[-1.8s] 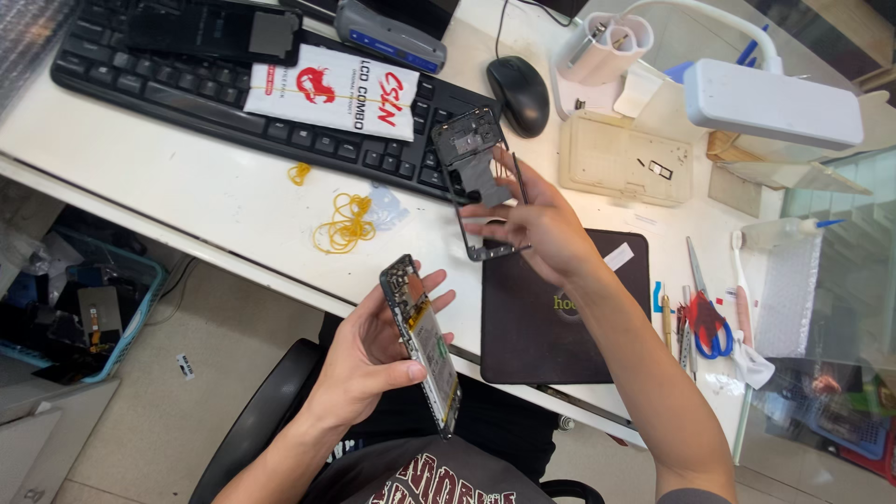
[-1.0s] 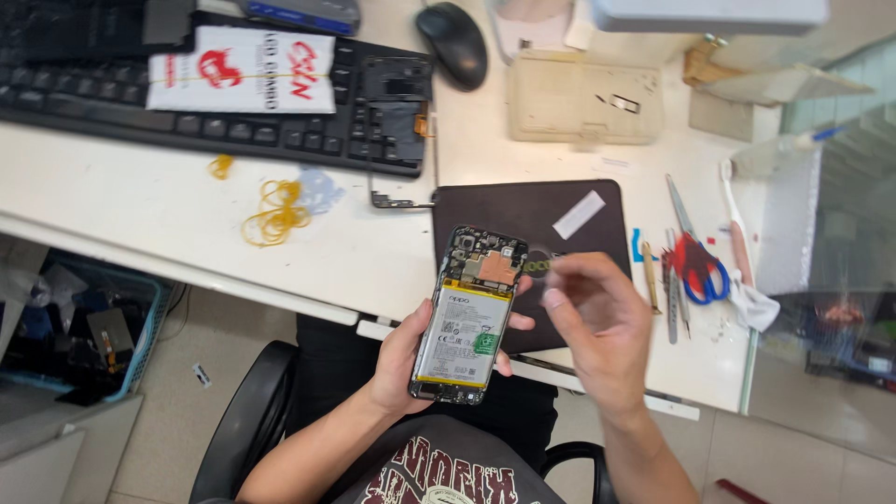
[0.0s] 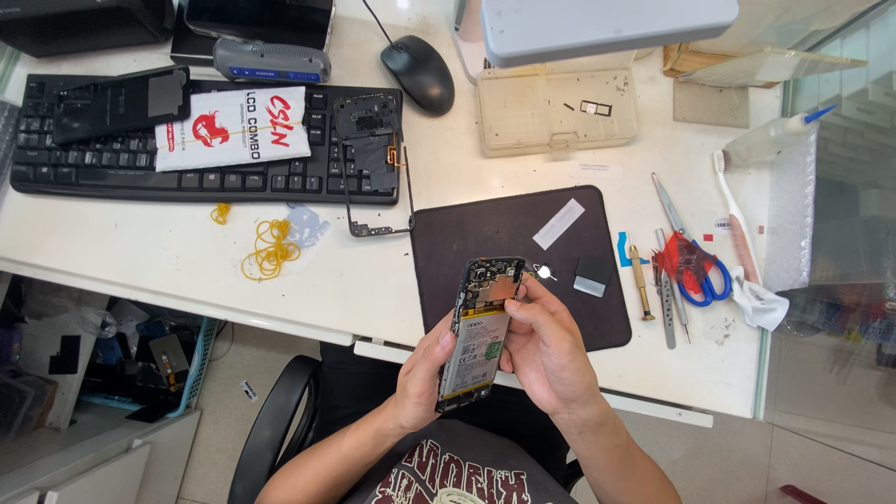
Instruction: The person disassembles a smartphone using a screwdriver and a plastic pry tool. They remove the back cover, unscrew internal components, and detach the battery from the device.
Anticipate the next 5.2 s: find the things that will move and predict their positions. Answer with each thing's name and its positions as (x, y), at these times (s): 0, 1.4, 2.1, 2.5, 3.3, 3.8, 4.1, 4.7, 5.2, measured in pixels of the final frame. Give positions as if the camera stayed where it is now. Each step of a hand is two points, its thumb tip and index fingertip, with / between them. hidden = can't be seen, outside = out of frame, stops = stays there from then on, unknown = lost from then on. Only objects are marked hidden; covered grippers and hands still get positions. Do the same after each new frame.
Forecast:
opened smartphone body: (479, 333) (482, 302) (477, 290) (475, 272) (466, 285) (461, 295) (448, 317) (466, 284) (470, 264)
silver phone battery with yellow edges: (475, 353) (477, 320) (475, 307) (477, 290) (470, 303) (467, 314) (454, 336) (467, 297) (473, 281)
left hand: (451, 331)/(500, 307) (460, 296)/(497, 275) (449, 277)/(495, 265) (460, 275)/(483, 238) (438, 274)/(494, 252) (428, 278)/(485, 258) (406, 297)/(475, 286) (430, 240)/(496, 254) (438, 225)/(501, 242)
right hand: (515, 302)/(501, 289) (514, 270)/(511, 270) (540, 266)/(527, 239) (490, 301)/(502, 281) (506, 308)/(517, 298) (489, 305)/(498, 305) (491, 330)/(496, 330) (504, 295)/(508, 299) (506, 274)/(511, 280)

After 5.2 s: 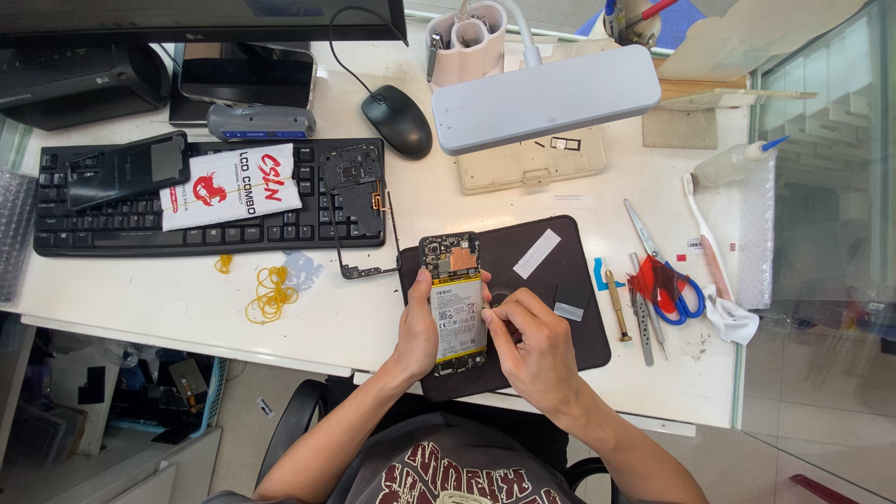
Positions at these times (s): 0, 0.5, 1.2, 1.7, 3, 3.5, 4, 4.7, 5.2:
opened smartphone body: (455, 304) (443, 287) (449, 349) (412, 368) (366, 338) (411, 339) (419, 353) (445, 356) (441, 363)
silver phone battery with yellow edges: (458, 319) (465, 318) (487, 378) (541, 380) (623, 329) (494, 171) (459, 162) (438, 169) (438, 169)
left hand: (422, 270)/(483, 280) (422, 273)/(469, 263) (461, 370)/(469, 292) (409, 381)/(432, 295) (324, 333)/(387, 272) (358, 305)/(444, 289) (376, 312)/(465, 317) (412, 333)/(462, 332) (409, 345)/(466, 325)
right hand: (486, 314)/(492, 319) (488, 323)/(479, 301) (472, 378)/(461, 365) (527, 379)/(516, 366) (624, 325)/(629, 290) (490, 170)/(506, 132) (479, 153)/(495, 128) (427, 335)/(426, 327) (438, 338)/(435, 331)

